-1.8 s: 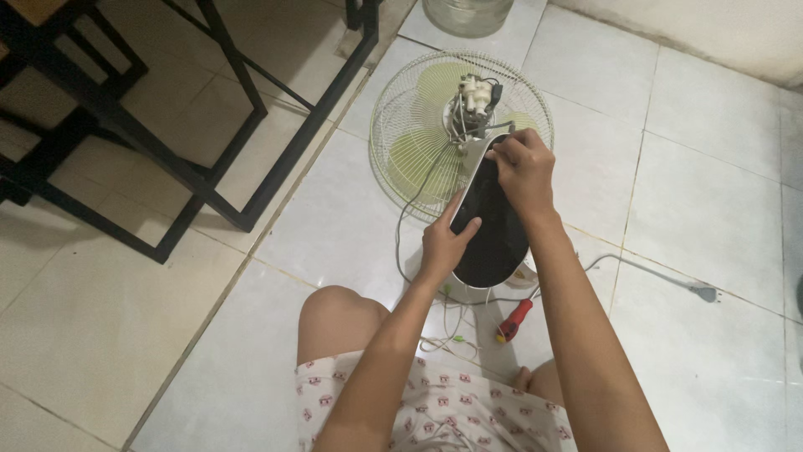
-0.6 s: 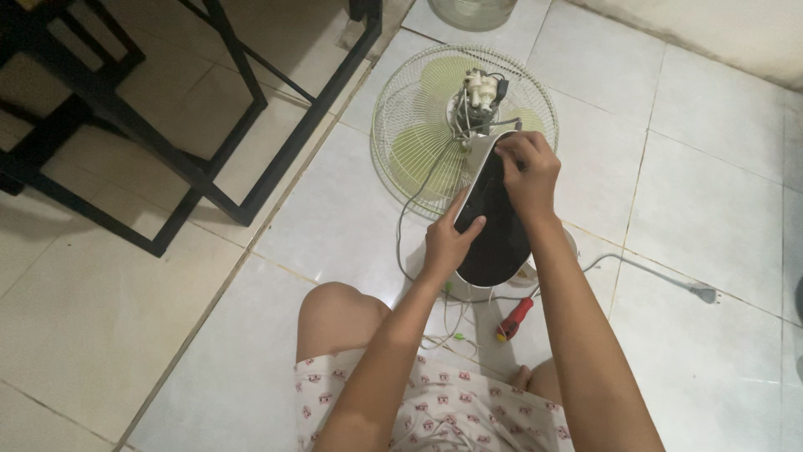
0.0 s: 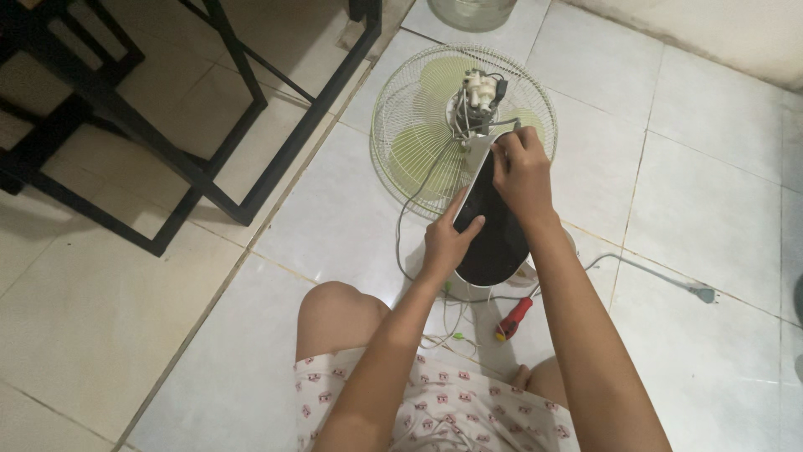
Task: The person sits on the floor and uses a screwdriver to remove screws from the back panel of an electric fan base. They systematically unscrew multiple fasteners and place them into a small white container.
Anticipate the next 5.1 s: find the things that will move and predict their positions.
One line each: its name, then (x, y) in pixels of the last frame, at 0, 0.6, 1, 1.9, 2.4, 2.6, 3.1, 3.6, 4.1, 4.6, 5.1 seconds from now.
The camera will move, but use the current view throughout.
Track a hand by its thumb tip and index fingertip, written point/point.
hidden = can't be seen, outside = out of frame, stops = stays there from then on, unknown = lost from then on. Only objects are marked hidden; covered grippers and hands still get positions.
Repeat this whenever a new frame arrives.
red screwdriver with yellow cap: (516, 315) (516, 315) (516, 315) (515, 314) (664, 283) (690, 232) (575, 187) (587, 190) (582, 188) (588, 186) (575, 188)
right hand: (497, 146)/(502, 144) (546, 254)/(545, 253) (517, 362)/(509, 337) (503, 331)/(496, 318) (649, 286)/(682, 272) (687, 247)/(763, 255) (572, 194)/(620, 186) (583, 204)/(634, 190) (575, 199)/(622, 188) (578, 197)/(626, 185) (567, 195)/(611, 185)

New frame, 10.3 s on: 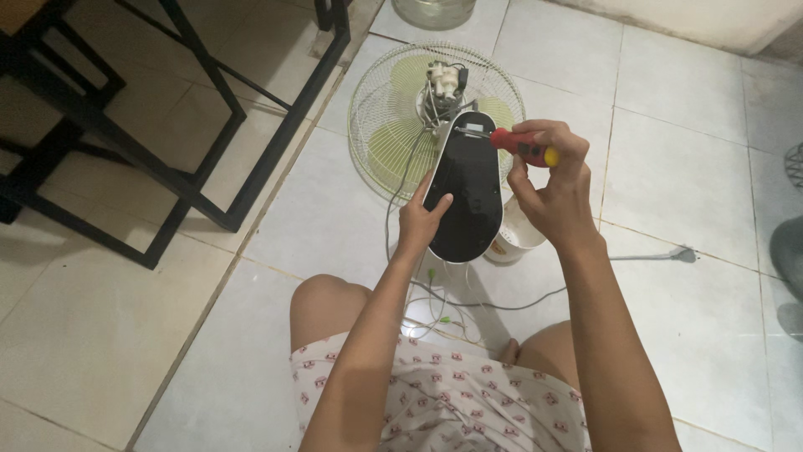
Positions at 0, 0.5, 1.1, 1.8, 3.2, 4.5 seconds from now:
red screwdriver with yellow cap: (512, 142) (512, 142) (499, 126) (497, 123) (499, 122) (515, 106)
right hand: (515, 153)/(545, 135) (517, 154)/(543, 133) (509, 141)/(515, 113) (511, 111)/(523, 86) (519, 104)/(529, 80) (522, 106)/(543, 65)

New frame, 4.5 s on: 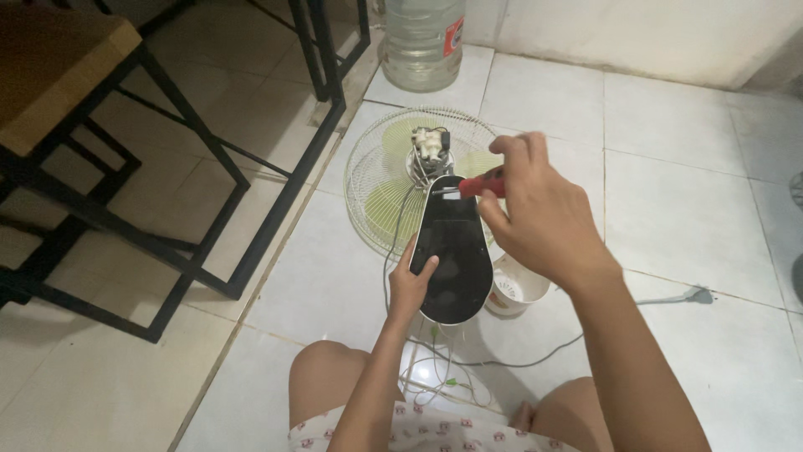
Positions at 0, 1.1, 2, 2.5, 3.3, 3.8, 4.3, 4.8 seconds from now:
red screwdriver with yellow cap: (477, 185) (470, 191) (461, 190) (459, 196) (456, 194) (449, 193) (449, 199) (466, 187)
right hand: (483, 185)/(498, 147) (491, 185)/(508, 154) (466, 194)/(472, 175) (457, 199)/(481, 184) (464, 197)/(462, 178) (460, 207)/(473, 183) (472, 210)/(457, 193) (471, 196)/(463, 189)

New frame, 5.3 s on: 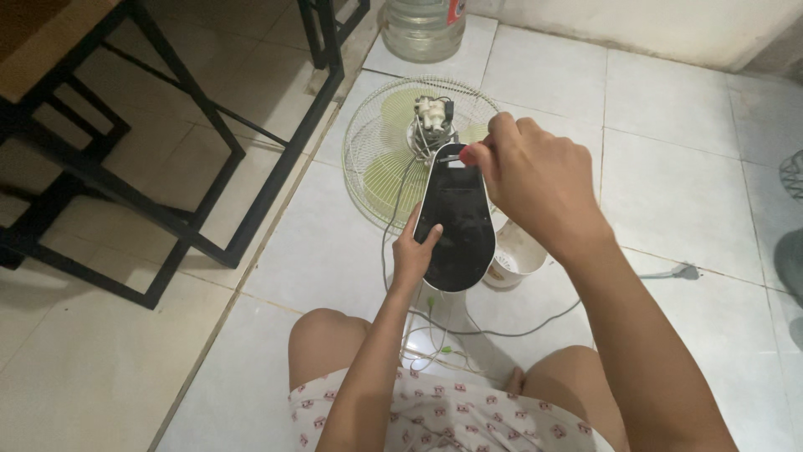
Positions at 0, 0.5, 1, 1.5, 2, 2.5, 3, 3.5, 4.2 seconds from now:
red screwdriver with yellow cap: (469, 154) (470, 155) (475, 149) (467, 151) (464, 157) (462, 161) (467, 154) (479, 152) (581, 271)
right hand: (469, 145)/(494, 147) (474, 151)/(485, 132) (482, 154)/(487, 129) (468, 143)/(502, 133) (456, 158)/(492, 151) (469, 181)/(472, 144) (470, 162)/(480, 134) (474, 154)/(491, 130) (586, 285)/(600, 287)

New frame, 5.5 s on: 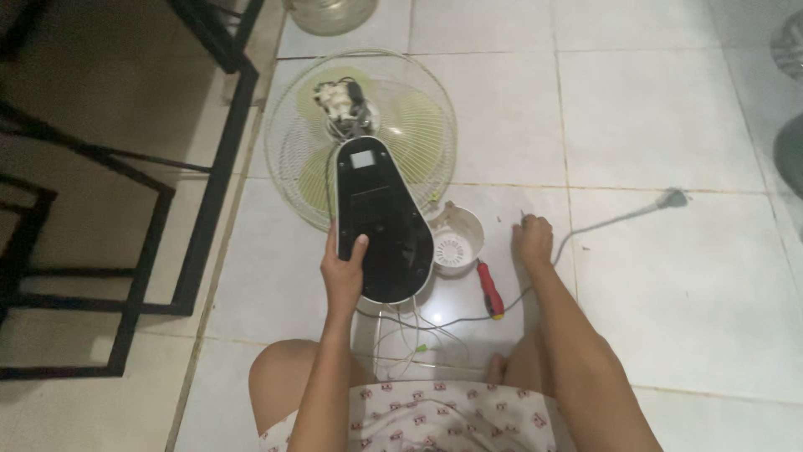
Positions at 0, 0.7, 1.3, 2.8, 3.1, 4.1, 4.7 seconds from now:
red screwdriver with yellow cap: (488, 286) (488, 286) (488, 286) (488, 286) (488, 286) (515, 253) (470, 279)
small metal screw: (522, 215) (505, 203) (422, 213) stops
left hand: (364, 236)/(340, 216) (389, 246)/(348, 214) stops
right hand: (519, 225)/(524, 225) (508, 209)/(506, 205) (423, 216)/(421, 210) (420, 218)/(416, 210) (419, 218)/(419, 214) (525, 258)/(535, 251) (497, 278)/(530, 257)

